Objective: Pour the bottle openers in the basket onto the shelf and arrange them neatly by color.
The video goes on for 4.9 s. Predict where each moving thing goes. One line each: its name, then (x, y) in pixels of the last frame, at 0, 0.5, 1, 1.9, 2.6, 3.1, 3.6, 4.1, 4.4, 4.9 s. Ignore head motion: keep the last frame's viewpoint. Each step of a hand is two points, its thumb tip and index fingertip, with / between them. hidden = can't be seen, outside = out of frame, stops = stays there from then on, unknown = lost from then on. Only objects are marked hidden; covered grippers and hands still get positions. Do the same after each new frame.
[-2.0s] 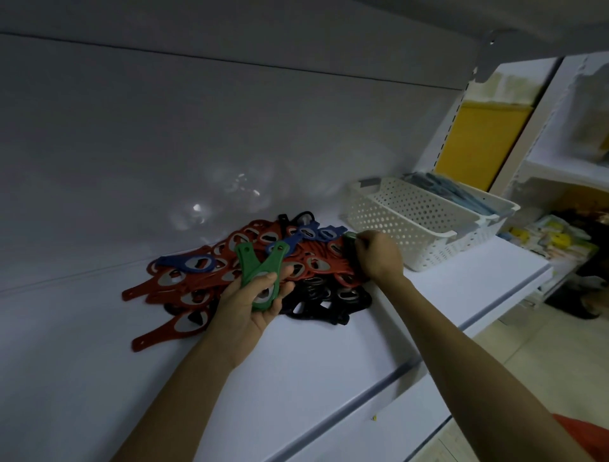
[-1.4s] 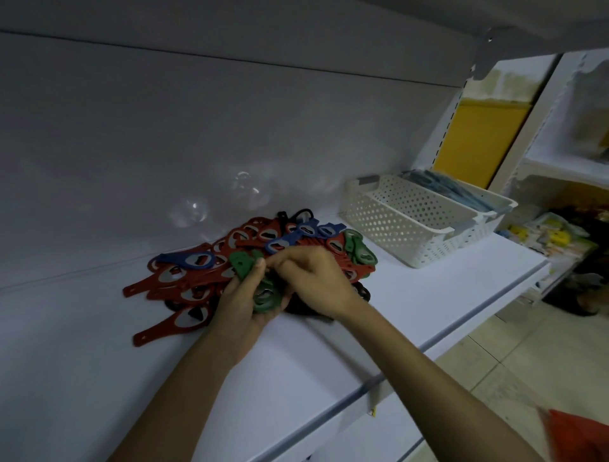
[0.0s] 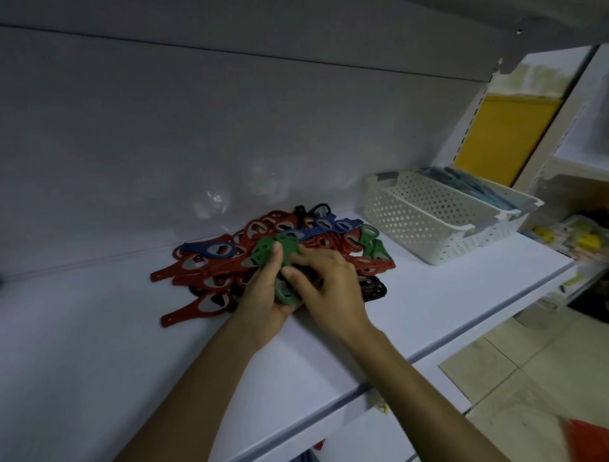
stack of green bottle openers: (280, 267) (172, 279) (53, 337) (83, 333) (16, 344) (37, 284) outside outside (5, 293) (30, 287)
left hand: (282, 246)/(308, 245) (190, 309)/(185, 288) (74, 375)/(79, 351) (86, 354)/(63, 321) (2, 322)/outside outside outside outside outside outside
right hand: (286, 267)/(284, 257) (126, 316)/(137, 287) outside (47, 305)/(45, 300) outside (10, 277)/(32, 268) outside (8, 280)/(64, 250) outside outside/(40, 279)

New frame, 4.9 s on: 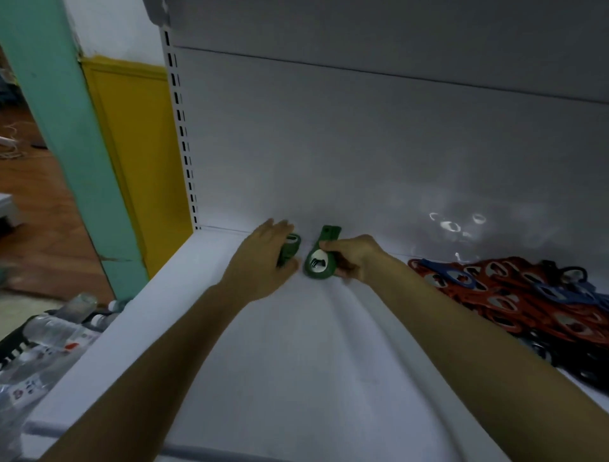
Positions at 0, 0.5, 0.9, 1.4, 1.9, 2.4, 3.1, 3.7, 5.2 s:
stack of green bottle openers: (323, 254) (306, 256) stops
left hand: (298, 255)/(289, 223) (302, 268)/(295, 232) (301, 268)/(294, 233) (297, 262)/(298, 235) (303, 268)/(300, 233) (468, 338)/(464, 293) outside outside outside
right hand: (316, 245)/(328, 251) (300, 246)/(313, 252) (317, 246)/(317, 257) (316, 246)/(315, 259) (324, 243)/(323, 257) (489, 312)/(488, 293) outside outside outside

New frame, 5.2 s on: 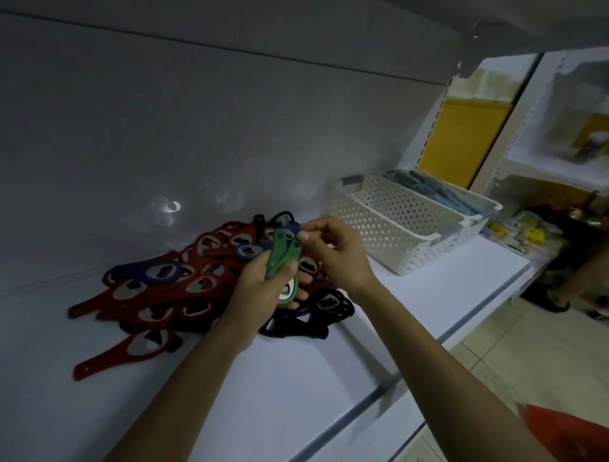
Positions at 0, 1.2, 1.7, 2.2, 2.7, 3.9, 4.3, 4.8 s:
stack of green bottle openers: (284, 264) (268, 260) (276, 251) (133, 295) outside outside outside outside
left hand: (294, 256)/(301, 256) (274, 252)/(281, 251) (294, 257)/(290, 234) (119, 306)/(140, 291) outside outside outside outside
right hand: (305, 231)/(303, 233) (322, 223)/(321, 217) (302, 231)/(291, 241) (109, 276)/(105, 276) outside outside outside outside

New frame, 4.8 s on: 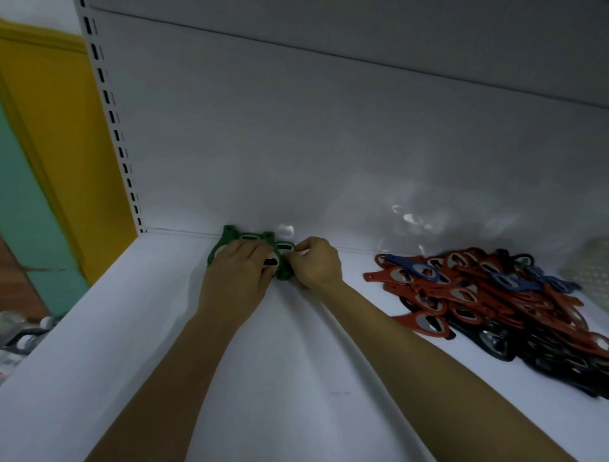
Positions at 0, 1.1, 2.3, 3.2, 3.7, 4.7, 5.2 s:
stack of red bottle openers: hidden (423, 323) (415, 286) (409, 296) (406, 289) (400, 289) (385, 281)
left hand: (268, 273)/(264, 257) (420, 307)/(416, 312) (416, 286)/(427, 284) (423, 300)/(430, 297) (412, 290)/(422, 293) (411, 293)/(408, 283) (380, 265)/(402, 269)
right hand: (291, 253)/(294, 255) (432, 326)/(423, 305) (474, 305)/(465, 296) (448, 317)/(433, 298) (484, 310)/(473, 292) (464, 313)/(454, 314) (397, 297)/(386, 301)

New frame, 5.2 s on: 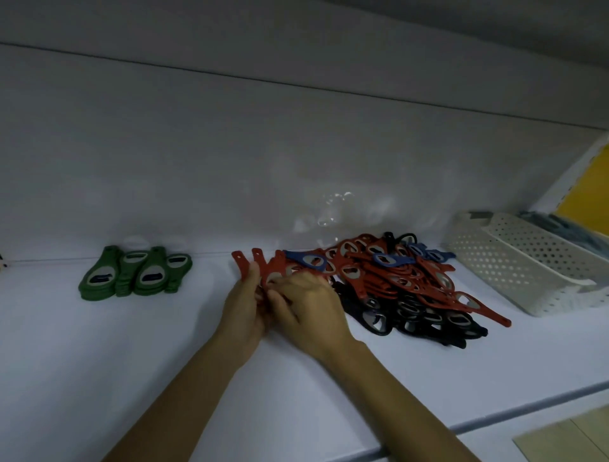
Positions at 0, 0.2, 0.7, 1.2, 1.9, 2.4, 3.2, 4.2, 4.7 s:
stack of red bottle openers: (264, 277) (263, 273) (267, 276) (260, 278) (261, 273) (252, 277) (270, 275) (235, 301) (224, 306)
blue bottle opener: (306, 259) (306, 259) (306, 259) (306, 259) (306, 259) (295, 262) (299, 268) stops
left hand: (258, 263)/(282, 263) (265, 274)/(275, 265) (275, 275)/(277, 263) (264, 273)/(275, 266) (270, 266)/(284, 260) (261, 272)/(267, 263) (275, 270)/(276, 257) (236, 330)/(237, 293) (227, 336)/(221, 305)
right hand: (272, 290)/(268, 296) (301, 278)/(295, 270) (328, 274)/(323, 270) (297, 288)/(301, 283) (275, 296)/(266, 295) (296, 282)/(296, 268) (319, 259)/(310, 256) (207, 288)/(212, 284) (189, 295)/(189, 304)

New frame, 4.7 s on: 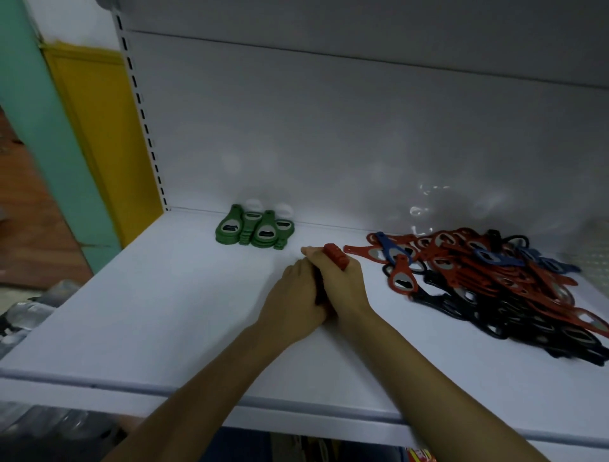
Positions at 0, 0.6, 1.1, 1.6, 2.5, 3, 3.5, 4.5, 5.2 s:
stack of red bottle openers: (330, 265) (214, 260) (198, 264) stops
stack of red bottle openers: hidden hidden hidden hidden (407, 277) (341, 237) (351, 238) (383, 256) (399, 268)
left hand: (326, 292)/(323, 266) (212, 250)/(213, 256) (200, 251)/(198, 256) (189, 250)/(187, 259) (383, 261)/(391, 266) (343, 234)/(349, 232) (355, 238)/(361, 234) (379, 235)/(398, 249) (404, 273)/(413, 263)
right hand: (304, 249)/(302, 257) (215, 244)/(216, 248) (201, 241)/(217, 253) (213, 250)/(211, 262) (408, 288)/(408, 292) (380, 243)/(375, 233) (401, 220)/(401, 218) (440, 252)/(432, 245) (426, 243)/(436, 242)

